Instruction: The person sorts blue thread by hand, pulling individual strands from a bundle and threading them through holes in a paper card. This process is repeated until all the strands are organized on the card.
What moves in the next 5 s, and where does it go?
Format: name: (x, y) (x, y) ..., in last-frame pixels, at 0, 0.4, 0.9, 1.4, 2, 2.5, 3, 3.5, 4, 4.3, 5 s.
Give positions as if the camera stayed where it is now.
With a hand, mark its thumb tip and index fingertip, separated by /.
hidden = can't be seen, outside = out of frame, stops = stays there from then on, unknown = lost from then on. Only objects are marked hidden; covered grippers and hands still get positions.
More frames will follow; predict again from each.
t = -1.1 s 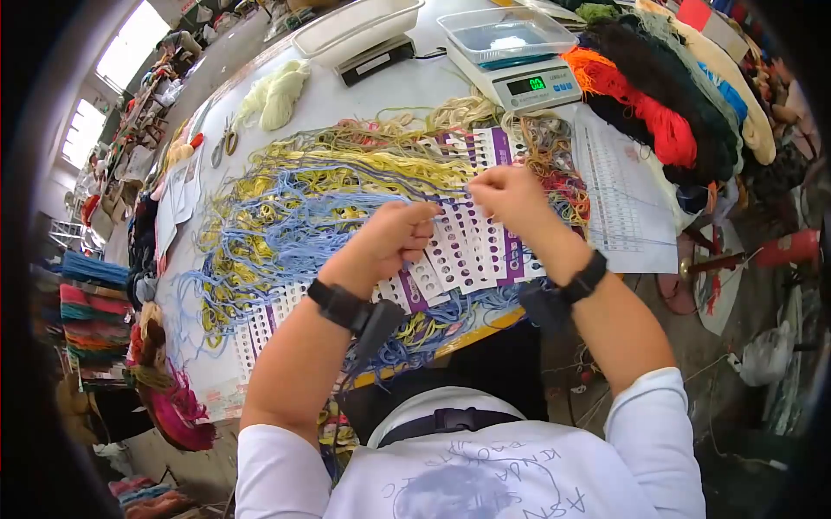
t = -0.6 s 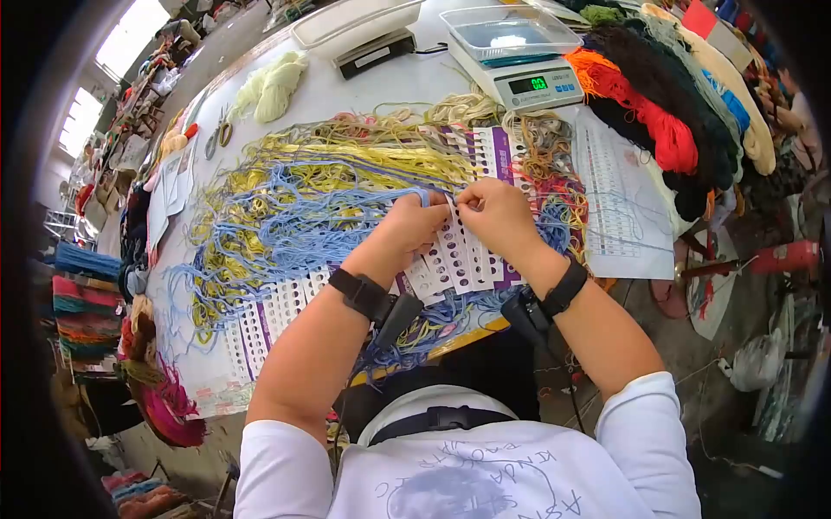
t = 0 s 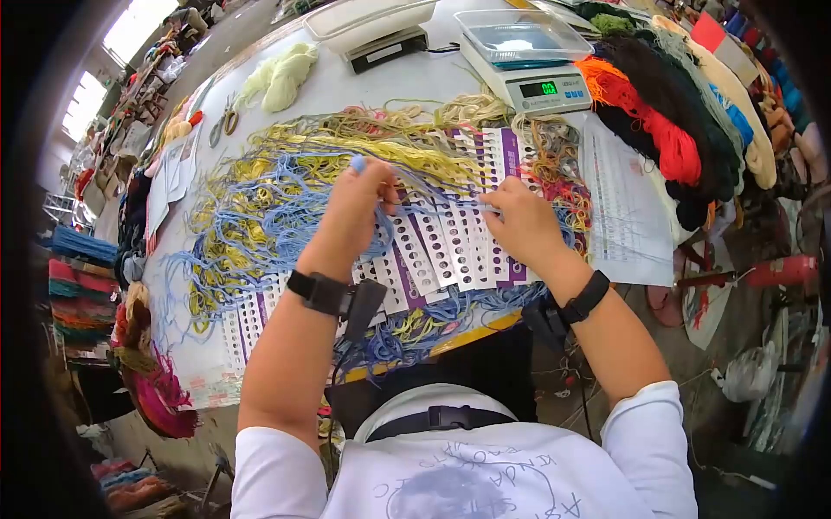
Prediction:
bundle of light blue thread: (374, 231) (377, 186) (306, 213) (385, 231) (399, 251) (397, 258) (305, 222) (339, 211) (381, 205) (388, 208) (424, 169)
single blue thread strand: (435, 191) (444, 192) (374, 185) hidden hidden hidden hidden hidden hidden hidden hidden
single blue thread strand: hidden hidden hidden hidden (406, 218) (414, 222) (565, 212) (487, 196) (481, 203) (480, 206) (477, 195)
left hand: (392, 170)/(394, 177) (449, 184)/(445, 177) (249, 152)/(244, 155) (371, 187)/(418, 169) (395, 218)/(445, 203) (396, 215)/(439, 217) (168, 202)/(163, 212) (435, 203)/(450, 201) (472, 215)/(474, 218) (477, 209)/(477, 215) (468, 176)/(470, 173)
right hand: (491, 212)/(488, 200) (481, 193)/(485, 189) (488, 202)/(488, 198) (413, 219)/(408, 215) (415, 239)/(413, 242) (434, 236)/(427, 239) (747, 237)/(745, 240) (525, 195)/(521, 196) (490, 211)/(492, 211) (488, 222)/(491, 223) (508, 203)/(510, 200)

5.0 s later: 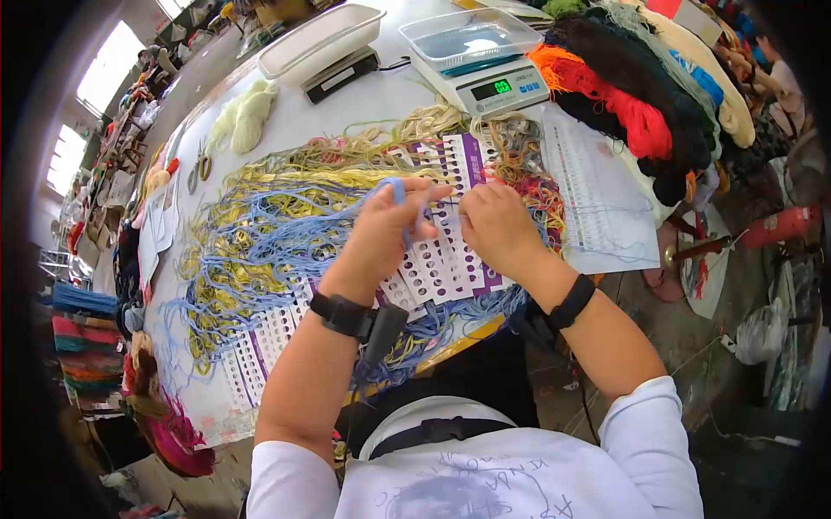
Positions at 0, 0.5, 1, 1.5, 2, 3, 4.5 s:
bundle of light blue thread: (377, 195) (316, 230) (345, 221) (359, 253) (316, 229) (371, 224) (285, 221)
single blue thread strand: (435, 210) (375, 199) hidden hidden hidden hidden hidden
single blue thread strand: hidden hidden hidden (366, 228) (575, 250) (466, 205) (356, 199)
left hand: (421, 194)/(423, 190) (274, 176)/(266, 183) (321, 189)/(363, 173) (340, 215)/(395, 206) (173, 253)/(173, 255) (457, 213)/(460, 215) (223, 174)/(221, 172)
right hand: (469, 213)/(470, 209) (474, 219)/(473, 211) (409, 215)/(411, 210) (380, 242)/(373, 246) (757, 239)/(763, 257) (477, 212)/(480, 212) (491, 210)/(487, 201)

